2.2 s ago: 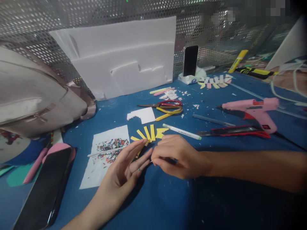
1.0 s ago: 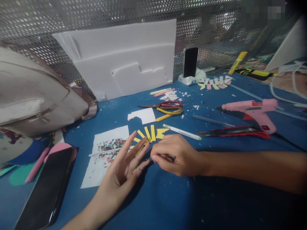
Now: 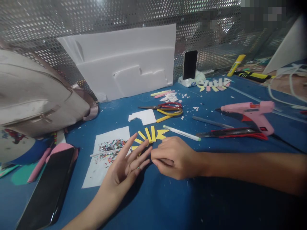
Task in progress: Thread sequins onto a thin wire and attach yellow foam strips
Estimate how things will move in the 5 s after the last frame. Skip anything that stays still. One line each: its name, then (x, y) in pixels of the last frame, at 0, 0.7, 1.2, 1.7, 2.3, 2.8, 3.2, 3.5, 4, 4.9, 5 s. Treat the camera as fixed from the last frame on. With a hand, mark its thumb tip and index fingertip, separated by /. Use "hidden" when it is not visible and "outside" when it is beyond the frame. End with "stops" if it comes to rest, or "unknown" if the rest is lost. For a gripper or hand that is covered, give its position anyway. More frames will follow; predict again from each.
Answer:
thin wire: hidden hidden hidden (151, 170) hidden hidden hidden hidden (160, 149) (155, 159) (155, 160)
left hand: (139, 163)/(133, 134) (142, 165)/(136, 136) (149, 171)/(143, 140) (145, 171)/(145, 142) (142, 165)/(138, 142) (130, 162)/(140, 156) (161, 186)/(164, 185) (165, 184)/(166, 190) (143, 167)/(143, 172) (148, 171)/(146, 170) (148, 171)/(146, 170)
right hand: (157, 161)/(166, 167) (155, 168)/(158, 170) (149, 179)/(151, 172) (154, 170)/(154, 170) (159, 159)/(156, 159) (158, 155)/(155, 163) (153, 159)/(161, 164) (150, 162)/(158, 165) (157, 141)/(162, 147) (154, 146)/(159, 153) (154, 144)/(158, 152)

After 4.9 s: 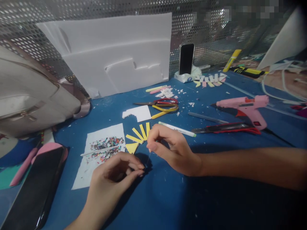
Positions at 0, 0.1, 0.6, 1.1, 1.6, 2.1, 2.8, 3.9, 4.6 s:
thin wire: (149, 157) (149, 157) (148, 158) (147, 158) (147, 159) (147, 158) (147, 158) (148, 155) (149, 151)
right hand: (146, 143)/(152, 150) (147, 141)/(152, 149) (146, 139)/(152, 147) (145, 141)/(150, 149) (144, 141)/(150, 148) (144, 141)/(150, 149) (144, 142)/(150, 149) (147, 139)/(153, 146) (148, 135)/(154, 142)

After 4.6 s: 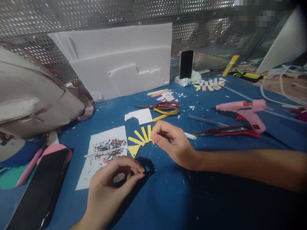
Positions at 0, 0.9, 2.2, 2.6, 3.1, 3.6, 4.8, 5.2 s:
thin wire: (151, 152) hidden (144, 172) (143, 173) (143, 173) (143, 173) (143, 170) (143, 169)
left hand: (139, 172)/(140, 172) (144, 173)/(148, 178) (142, 172)/(140, 172) (141, 172)/(140, 168) (141, 172)/(139, 167) (141, 171)/(140, 166) (142, 170)/(141, 162) (142, 169)/(141, 161)
right hand: (151, 137)/(155, 143) (150, 154)/(154, 159) (146, 171)/(146, 171) (146, 172)/(146, 172) (145, 172)/(145, 172) (144, 171)/(145, 171) (144, 171)/(144, 171) (144, 169)/(146, 168)

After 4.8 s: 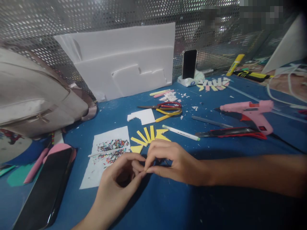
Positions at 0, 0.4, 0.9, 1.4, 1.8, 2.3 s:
left hand: (146, 170)/(145, 163) (145, 170)/(144, 162) (144, 170)/(145, 163) (144, 168)/(142, 161) (145, 182)/(147, 178) (151, 207)/(165, 209)
right hand: (148, 172)/(147, 172) (148, 170)/(149, 169) (149, 165)/(148, 169) (147, 170)/(145, 170) (151, 164)/(150, 166) (156, 166)/(154, 171)

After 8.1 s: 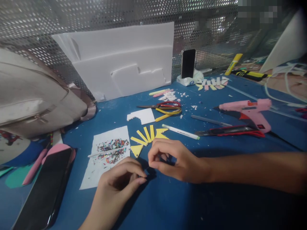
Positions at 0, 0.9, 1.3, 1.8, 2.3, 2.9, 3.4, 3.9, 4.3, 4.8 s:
left hand: (144, 175)/(144, 179) (143, 177)/(146, 178) (143, 175)/(148, 178) (143, 175)/(148, 178) (142, 176)/(148, 178) (143, 175)/(149, 178) (142, 175)/(148, 176) (143, 176)/(151, 179) (145, 176)/(152, 185) (147, 182)/(150, 198)
right hand: (151, 166)/(153, 167) (155, 173)/(158, 175) (155, 173)/(158, 175) (156, 173)/(158, 175) (156, 173)/(158, 175) (156, 173)/(158, 176) (155, 173)/(158, 176) (154, 174)/(156, 176) (151, 177)/(154, 178) (152, 179)/(154, 180)

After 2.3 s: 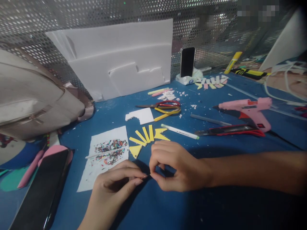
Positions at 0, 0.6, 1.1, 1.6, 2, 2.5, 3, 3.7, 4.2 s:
left hand: (141, 177)/(147, 180) (141, 176)/(148, 179) (141, 177)/(147, 178) (142, 178)/(150, 181) (143, 178)/(150, 187) (145, 184)/(148, 200) (156, 218)/(158, 217) (148, 206)/(153, 210) (145, 201)/(149, 209)
right hand: (154, 174)/(157, 177) (155, 175)/(157, 178) (154, 175)/(157, 178) (153, 176)/(155, 177) (150, 179)/(153, 179) (151, 181)/(153, 182) (151, 172)/(152, 170) (149, 191)/(150, 189) (153, 198)/(152, 195)

